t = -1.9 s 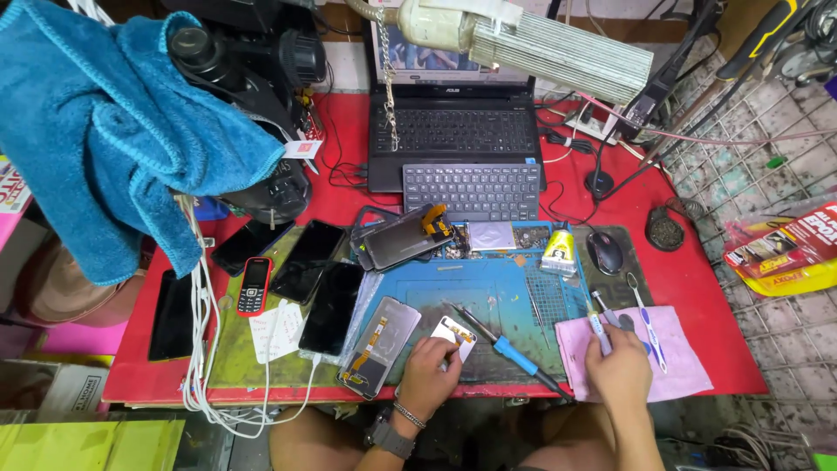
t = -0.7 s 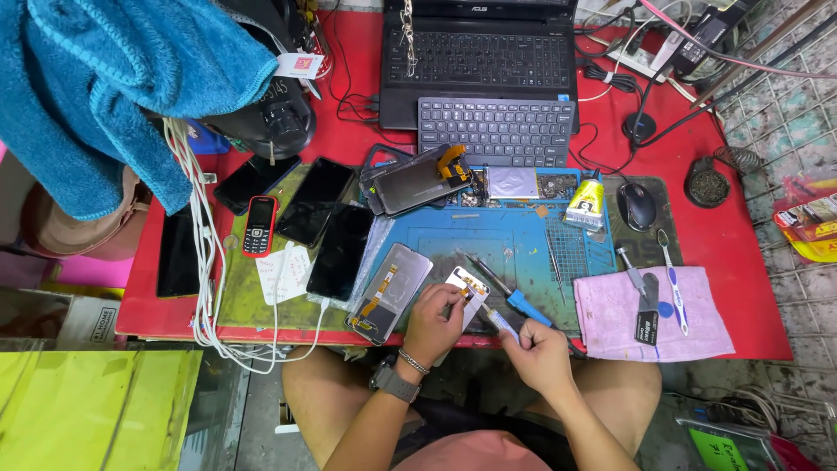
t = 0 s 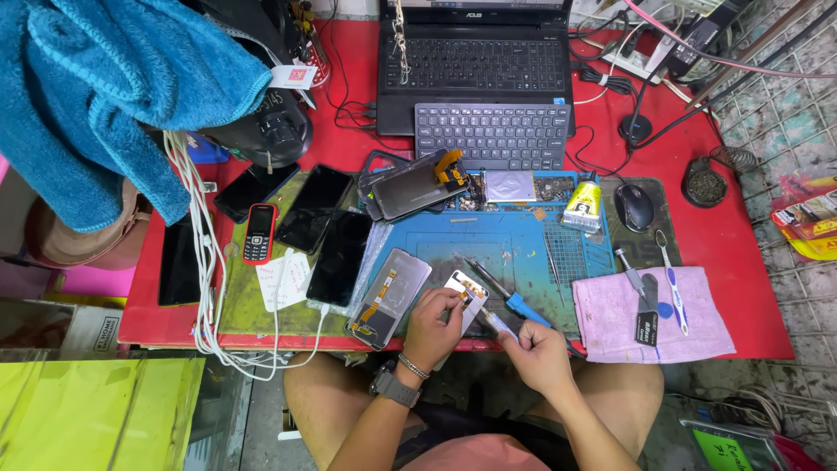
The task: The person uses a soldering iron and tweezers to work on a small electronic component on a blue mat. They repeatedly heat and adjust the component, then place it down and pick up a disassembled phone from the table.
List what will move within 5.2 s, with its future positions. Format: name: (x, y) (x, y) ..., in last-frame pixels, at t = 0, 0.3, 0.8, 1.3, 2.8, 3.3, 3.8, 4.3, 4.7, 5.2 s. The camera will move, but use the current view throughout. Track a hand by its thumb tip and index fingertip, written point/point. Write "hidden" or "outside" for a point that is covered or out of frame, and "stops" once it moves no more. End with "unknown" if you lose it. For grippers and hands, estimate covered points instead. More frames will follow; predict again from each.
right hand: (504, 333)/(535, 353) (506, 335)/(537, 353) (507, 334)/(538, 353) (521, 337)/(553, 356) (504, 339)/(535, 357) (506, 338)/(536, 356) (501, 344)/(533, 363) stops

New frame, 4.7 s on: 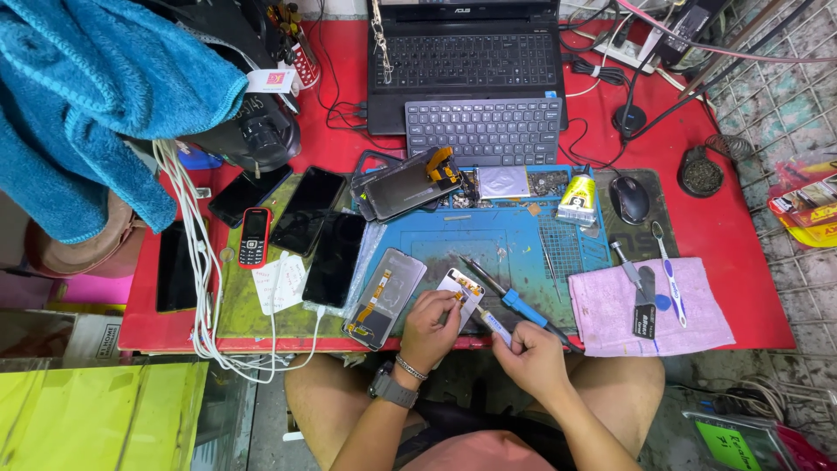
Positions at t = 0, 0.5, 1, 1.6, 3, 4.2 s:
flux syringe with white label: (497, 327) (497, 330) (502, 328) (608, 297) stops
dark metal tweezers: (548, 263) (548, 263) (548, 263) (548, 263) (506, 264) (507, 269)
left hand: (457, 304)/(458, 307) (450, 304)/(453, 308) (453, 302)/(453, 306) (456, 298)/(454, 298) (449, 274)/(450, 270) (449, 273)/(449, 270)
right hand: (497, 336)/(526, 356) (497, 340)/(529, 360) (502, 337)/(532, 358) (599, 299)/(617, 290) (494, 258)/(499, 255) (500, 265)/(502, 255)

